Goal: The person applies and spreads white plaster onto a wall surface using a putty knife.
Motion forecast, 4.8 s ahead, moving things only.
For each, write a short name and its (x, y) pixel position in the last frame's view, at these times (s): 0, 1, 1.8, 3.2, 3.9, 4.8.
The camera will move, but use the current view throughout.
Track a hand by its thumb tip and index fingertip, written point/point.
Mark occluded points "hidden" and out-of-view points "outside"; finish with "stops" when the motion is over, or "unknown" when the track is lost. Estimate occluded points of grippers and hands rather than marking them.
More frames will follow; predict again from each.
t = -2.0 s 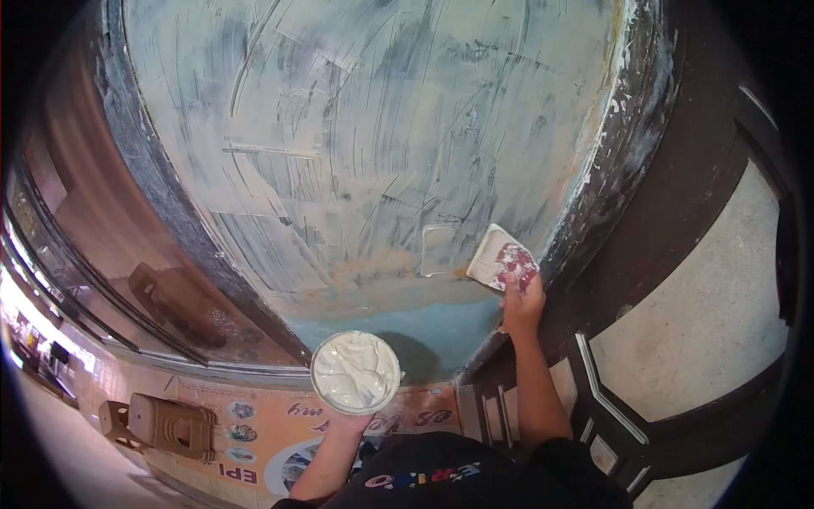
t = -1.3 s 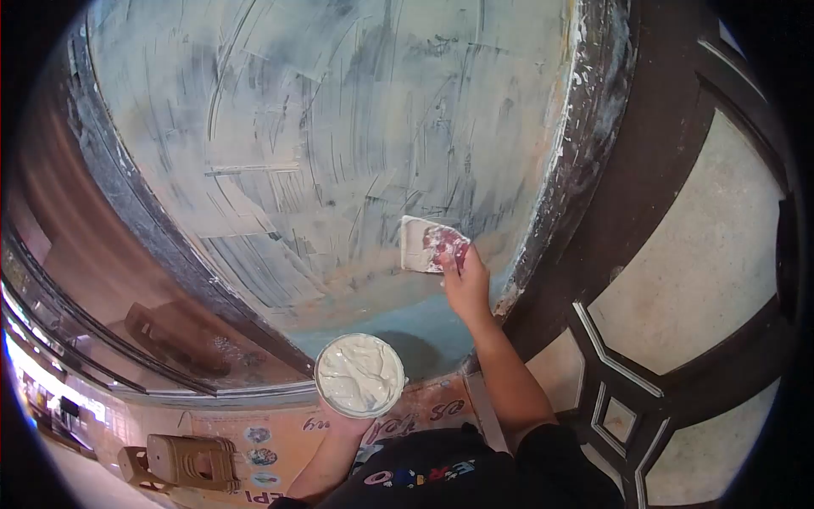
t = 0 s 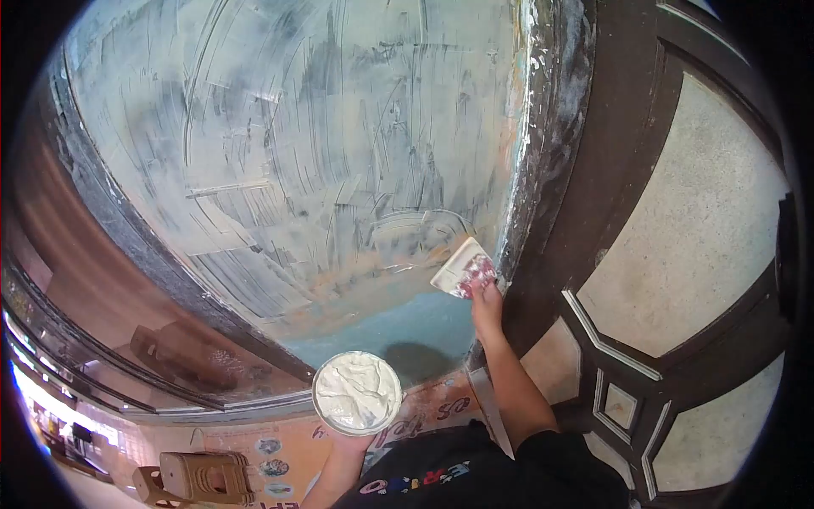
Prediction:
red putty knife: (466, 270) (483, 281) (473, 259) (471, 270) (452, 318) (420, 183)
round tub of white plaster: hidden (371, 392) (363, 390) (370, 381) (370, 378) (350, 390)
right hand: (476, 278)/(474, 274) (501, 287)/(503, 271) (492, 259)/(482, 267) (484, 276)/(473, 286) (478, 292)/(463, 297) (440, 186)/(437, 176)

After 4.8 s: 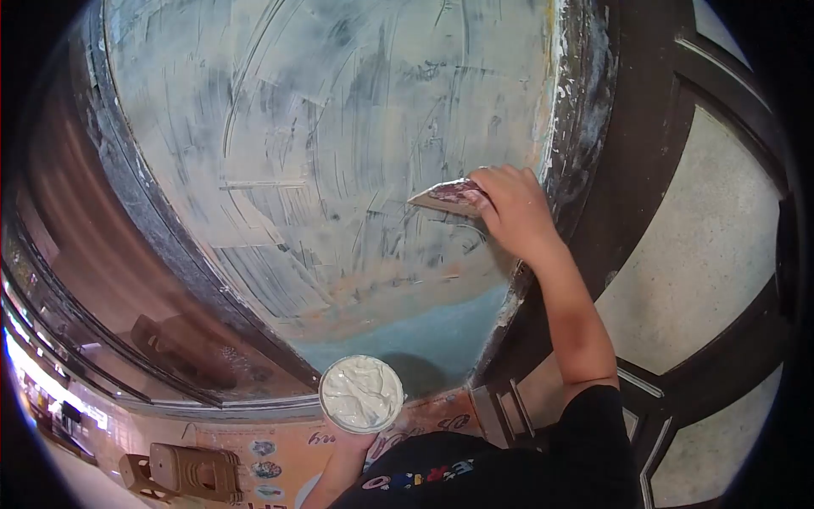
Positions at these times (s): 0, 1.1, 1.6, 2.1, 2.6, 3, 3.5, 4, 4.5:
red putty knife: (452, 197) (367, 240) (338, 263) (370, 288) (414, 306) (442, 209) (396, 105) (330, 269) (307, 249)
round tub of white plaster: (361, 394) (348, 398) (335, 407) (327, 408) (333, 409) (349, 403) (346, 405) (342, 408) (320, 412)
left hand: (327, 387)/(356, 366) (313, 395)/(339, 371) (303, 403)/(329, 380) (295, 404)/(321, 380) (300, 404)/(326, 380) (313, 397)/(344, 371) unknown
right hand: (470, 201)/(468, 192) (393, 239)/(399, 232) (365, 250)/(365, 248) (397, 275)/(398, 267) (433, 289)/(437, 280) (474, 213)/(482, 204) (424, 108)/(428, 100) (354, 263)/(357, 257) (332, 239)/(336, 232)

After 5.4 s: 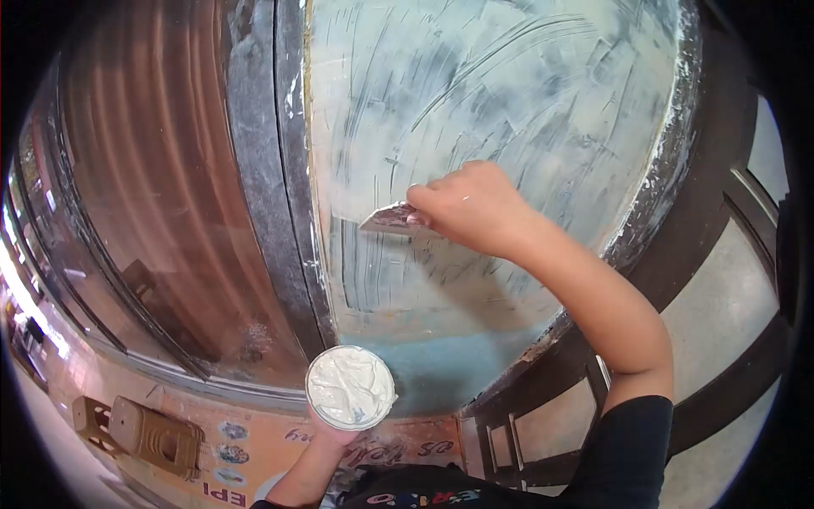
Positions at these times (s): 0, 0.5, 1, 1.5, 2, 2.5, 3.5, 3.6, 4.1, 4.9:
red putty knife: (396, 219) (452, 137) (583, 105) (453, 339) (487, 264) (532, 82) (509, 83) (532, 106) (548, 51) (651, 43)
round tub of white plaster: (350, 388) (344, 397) (372, 393) (437, 366) (417, 341) (404, 345) (353, 380) (348, 382) (353, 382) (391, 381)
left hand: (314, 375)/(351, 356) (309, 383)/(347, 366) (333, 380)/(371, 357) (399, 348)/(436, 322) (374, 335)/(413, 301) (354, 339)/(395, 310) (311, 362)/(357, 343) (308, 363)/(353, 344) (314, 365)/(359, 346) (353, 368)/(392, 343)
right hand: (432, 197)/(442, 188) (493, 112)/(496, 94) (610, 101)/(601, 100) (466, 333)/(466, 320) (512, 261)/(510, 249) (560, 92)/(550, 98) (539, 105)/(530, 108) (549, 112)/(539, 115) (576, 74)/(562, 75) (657, 78)/(658, 69)

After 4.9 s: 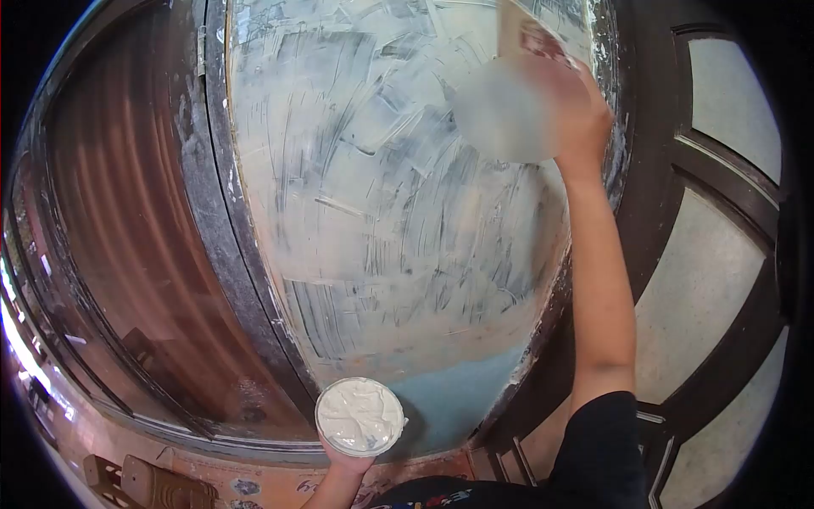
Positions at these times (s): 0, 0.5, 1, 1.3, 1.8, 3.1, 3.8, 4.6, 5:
red putty knife: (532, 41) (451, 112) (473, 91) (454, 216) (417, 265) (427, 352) (402, 268) (429, 265) (447, 259)
round tub of white plaster: (359, 417) (376, 414) (378, 413) (379, 415) (366, 421) (372, 404) (357, 411) (362, 405) (378, 408)
left hand: (322, 408)/(356, 384) (337, 407)/(371, 383) (341, 403)/(373, 381) (341, 407)/(374, 384) (329, 413)/(361, 391) (336, 402)/(363, 376) (325, 404)/(354, 385) (330, 394)/(364, 382) (342, 398)/(378, 381)
right hand: (546, 75)/(546, 65) (492, 132)/(473, 116) (504, 124)/(488, 108) (456, 247)/(441, 236) (424, 300)/(411, 290) (440, 349)/(443, 347) (429, 269)/(434, 274) (456, 266)/(461, 269) (471, 261)/(479, 268)

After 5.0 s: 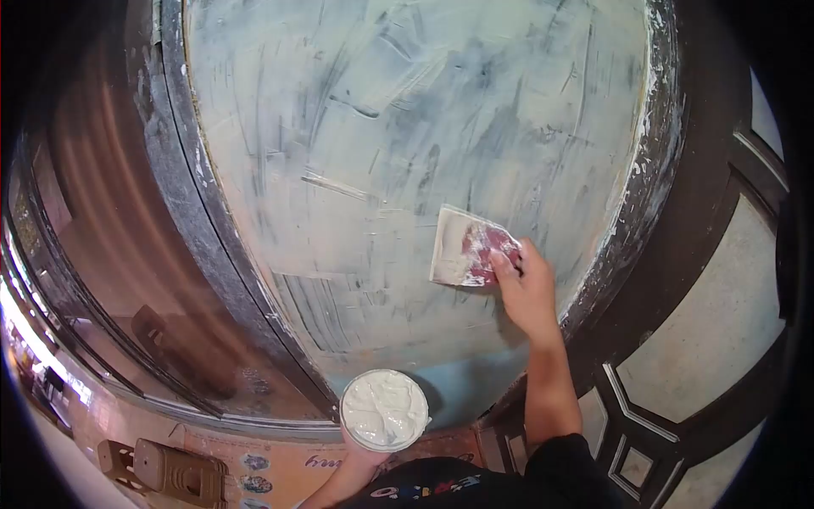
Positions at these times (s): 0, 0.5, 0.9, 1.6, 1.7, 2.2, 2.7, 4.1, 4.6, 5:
red putty knife: (472, 249) (493, 238) (488, 228) (551, 226) (560, 240) (461, 371) (459, 359) (479, 305) (458, 301) (493, 257)
round tub of white plaster: (384, 410) (410, 409) (426, 413) (425, 411) (420, 415) (415, 404) (415, 396) (406, 394) stops
left hand: (346, 399)/(385, 380) (371, 401)/(407, 379) (389, 406)/(423, 383) (386, 402)/(422, 380) (380, 407)/(417, 384) (378, 393)/(413, 372) (380, 383)/(414, 359) (369, 383)/(405, 363) (363, 388)/(400, 366) (365, 387)/(400, 368)
right hand: (502, 255)/(510, 261) (520, 242)/(535, 248) (520, 234)/(533, 235) (570, 230)/(581, 240) (582, 241)/(582, 245) (493, 357)/(486, 347) (484, 355)/(476, 344) (508, 303)/(509, 292) (499, 299)/(490, 283) (516, 258)/(515, 238)

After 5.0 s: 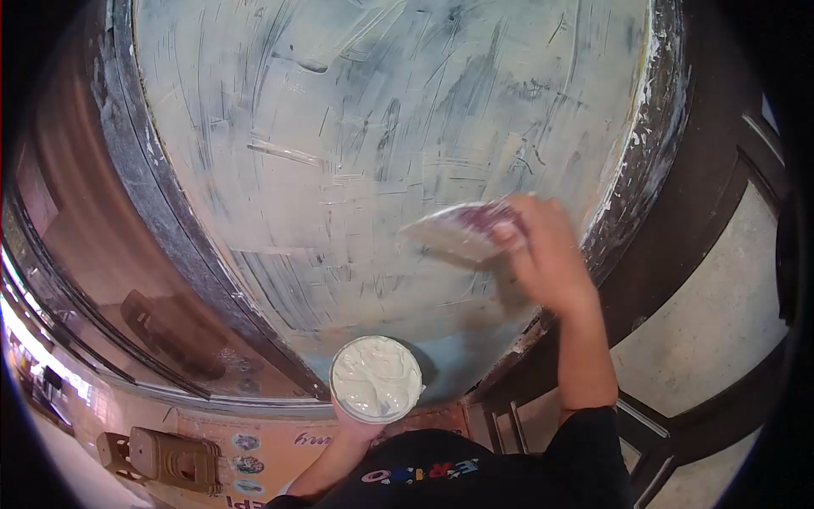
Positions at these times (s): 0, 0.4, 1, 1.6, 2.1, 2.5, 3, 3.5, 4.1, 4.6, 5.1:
red putty knife: (468, 229) (549, 161) (558, 185) (536, 222) (523, 292) (467, 347) (529, 234) (530, 178) (586, 109) (595, 113) (631, 98)
round tub of white plaster: (375, 379) (376, 378) (388, 378) (400, 383) (419, 380) (454, 370) (451, 350) (428, 374) (432, 383) (433, 384) (426, 385)
left hand: (336, 369)/(374, 347) (337, 366)/(376, 345) (350, 366)/(390, 346) (360, 370)/(401, 349) (382, 367)/(421, 345) (416, 359)/(448, 334) (405, 349)/(443, 313) (387, 366)/(425, 337) (391, 372)/(432, 345) (392, 372)/(434, 346) (386, 374)/(424, 349)
right hand: (495, 231)/(494, 207) (579, 160)/(588, 160) (580, 187)/(590, 188) (568, 215)/(584, 217) (554, 285)/(553, 273) (482, 342)/(480, 324) (550, 233)/(551, 217) (567, 163)/(577, 151) (607, 114)/(624, 111) (613, 112)/(632, 112) (649, 105)/(653, 105)

